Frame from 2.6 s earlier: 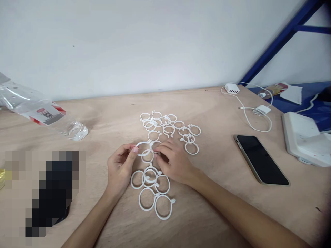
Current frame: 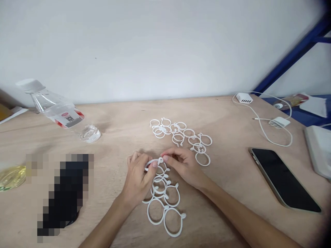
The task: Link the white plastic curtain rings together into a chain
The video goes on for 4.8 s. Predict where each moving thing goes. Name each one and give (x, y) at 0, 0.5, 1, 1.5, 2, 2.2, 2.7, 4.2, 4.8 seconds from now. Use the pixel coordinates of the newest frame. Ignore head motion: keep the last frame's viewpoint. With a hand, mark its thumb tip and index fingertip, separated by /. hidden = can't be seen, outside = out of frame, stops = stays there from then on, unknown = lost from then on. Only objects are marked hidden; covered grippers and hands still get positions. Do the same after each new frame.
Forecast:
white plastic curtain ring: (178, 138) (178, 138) (178, 138) (178, 138) (177, 138) (177, 137) (174, 148) (174, 145) (167, 147)
left hand: (156, 159)/(154, 170) (154, 159)/(152, 174) (153, 159)/(150, 174) (156, 159)/(154, 170) (156, 159)/(155, 169) (156, 158)/(156, 168) (156, 158)/(156, 166) (159, 162)/(161, 155) (160, 162)/(163, 157)
right hand: (163, 156)/(160, 156) (161, 158)/(161, 167) (162, 157)/(165, 167) (178, 145)/(182, 144) (182, 142)/(182, 143) (184, 141)/(184, 143) (179, 151)/(180, 157) (184, 146)/(178, 140) (176, 152)/(170, 151)

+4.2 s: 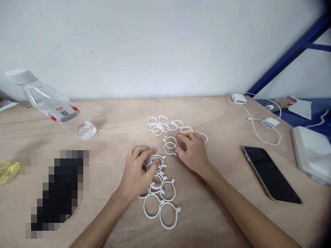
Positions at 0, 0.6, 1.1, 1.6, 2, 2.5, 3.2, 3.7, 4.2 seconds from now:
white plastic curtain ring: (171, 143) (165, 145) (167, 143) (161, 135) (163, 151) (158, 157) (153, 160) stops
white plastic curtain ring: (170, 148) (163, 150) (160, 152) (157, 153) stops
white plastic curtain ring: hidden hidden hidden (175, 138) (175, 140) (175, 140) (175, 140) (175, 140) (161, 146)
left hand: (156, 159)/(158, 152) (157, 159)/(160, 154) (164, 149)/(163, 149) (157, 135)/(152, 137) (163, 151)/(160, 153) (160, 158)/(162, 150) (156, 156)/(152, 167) (156, 155)/(155, 158) (155, 155)/(157, 153)
right hand: (180, 143)/(175, 137) (173, 149)/(167, 148) (171, 148)/(169, 148) (177, 143)/(174, 142) (168, 150)/(165, 149) (164, 153)/(154, 149) (161, 152)/(164, 161) (166, 148)/(166, 152) (161, 153)/(160, 155)

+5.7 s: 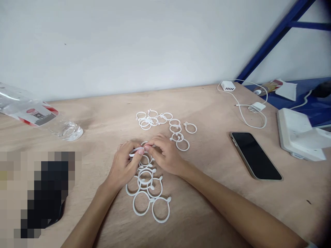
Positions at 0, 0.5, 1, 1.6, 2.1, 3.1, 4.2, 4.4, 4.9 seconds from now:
white plastic curtain ring: (183, 145) (183, 145) (183, 145) (183, 145) (183, 145) (138, 152) (135, 152) (134, 155) (137, 153)
left hand: (142, 149)/(142, 152) (142, 149)/(140, 157) (142, 152)/(144, 147) (144, 150)/(145, 149) (144, 148)/(144, 149) (141, 150)/(146, 154) (133, 144)/(133, 162) (130, 142)/(132, 157) (137, 147)/(140, 156)
right hand: (145, 146)/(144, 150) (145, 149)/(145, 155) (171, 140)/(167, 140) (182, 129)/(179, 132) (191, 141)/(191, 145) (144, 150)/(148, 154) (146, 149)/(134, 138) (141, 153)/(134, 151) (144, 146)/(145, 153)

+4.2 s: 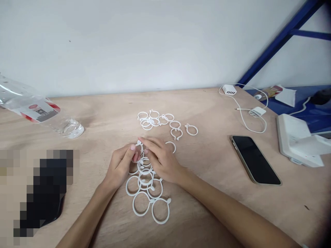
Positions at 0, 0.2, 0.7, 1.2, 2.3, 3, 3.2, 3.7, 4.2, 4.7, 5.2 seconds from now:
white plastic curtain ring: (176, 133) (176, 133) (176, 133) (176, 133) (177, 132) (142, 155) (141, 157) (139, 152) (134, 156) (136, 150) hidden
white plastic curtain ring: (175, 125) (175, 125) (175, 125) (175, 125) (175, 125) (175, 125) (175, 125) (175, 125) (175, 125) (181, 128) (152, 145)
left hand: (136, 144)/(134, 162) (132, 141)/(133, 157) (139, 147)/(141, 157) (139, 149)/(135, 163) (143, 151)/(147, 150) (147, 155)/(148, 153) (141, 152)/(145, 154) (138, 152)/(140, 152) (135, 157)/(139, 162) (138, 149)/(141, 150) (140, 150)/(143, 139)
right hand: (148, 149)/(136, 137) (143, 153)/(136, 150) (146, 147)/(146, 153) (147, 149)/(150, 161) (175, 135)/(175, 139) (143, 149)/(147, 159) (144, 149)/(147, 157) (144, 142)/(152, 154) (142, 146)/(149, 155) (179, 130)/(183, 130) (162, 138)/(158, 142)

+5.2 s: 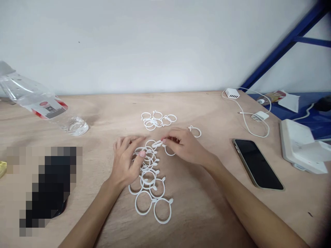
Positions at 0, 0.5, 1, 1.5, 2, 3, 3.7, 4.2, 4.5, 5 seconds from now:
white plastic curtain ring: (157, 145) (141, 153) (139, 158) (140, 156) hidden hidden hidden hidden hidden hidden
white plastic curtain ring: (195, 132) (195, 132) (195, 132) (195, 132) (171, 142) (148, 155) (143, 160) hidden hidden hidden
white plastic curtain ring: (171, 118) (171, 118) (171, 118) (171, 118) (171, 118) (171, 118) (171, 118) (171, 119) (160, 129) (144, 150)
left hand: (144, 150)/(147, 139) (144, 152)/(142, 159) (142, 151)/(138, 163) (144, 151)/(144, 158) (149, 153)/(151, 146) (152, 157)/(147, 162) (147, 156)/(147, 160) (144, 160)/(154, 149) (146, 154)/(150, 149) (148, 157)/(150, 153)
right hand: (166, 139)/(161, 143) (148, 150)/(150, 155) (144, 154)/(156, 161) (189, 125)/(192, 121) (166, 134)/(170, 135) (148, 144)/(152, 152) (158, 134)/(157, 137) (173, 122)/(172, 122) (165, 127)/(164, 128) (148, 148)/(139, 149)

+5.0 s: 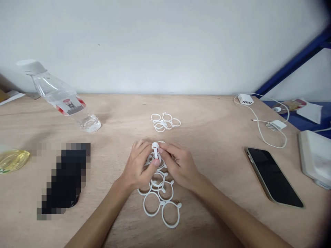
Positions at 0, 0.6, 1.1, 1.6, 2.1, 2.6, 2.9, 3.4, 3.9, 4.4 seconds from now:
white plastic curtain ring: (156, 152) (151, 157) (153, 152) hidden hidden hidden hidden hidden hidden hidden
white plastic curtain ring: (176, 123) (176, 123) (175, 123) (178, 126) (153, 146) (155, 146) (155, 149) (156, 148) hidden hidden
white plastic curtain ring: hidden hidden hidden hidden (167, 125) (167, 125) (167, 125) (167, 125) (165, 126) (152, 140)
left hand: (160, 159)/(160, 155) (159, 160)/(146, 165) (157, 153)/(152, 160) (154, 156)/(162, 144) (141, 141)/(146, 145) (151, 145)/(156, 148) (155, 149)/(156, 155) (155, 148)/(156, 156) (159, 153)/(155, 154) (147, 142)/(155, 142)
right hand: (160, 149)/(151, 150) (158, 147)/(154, 156) (176, 129)/(172, 127) (178, 130)/(176, 129) (156, 149)/(156, 156) (159, 141)/(151, 143) (157, 142)/(153, 145) (160, 136)/(158, 138) (167, 130)/(167, 130) (156, 139)/(152, 140)

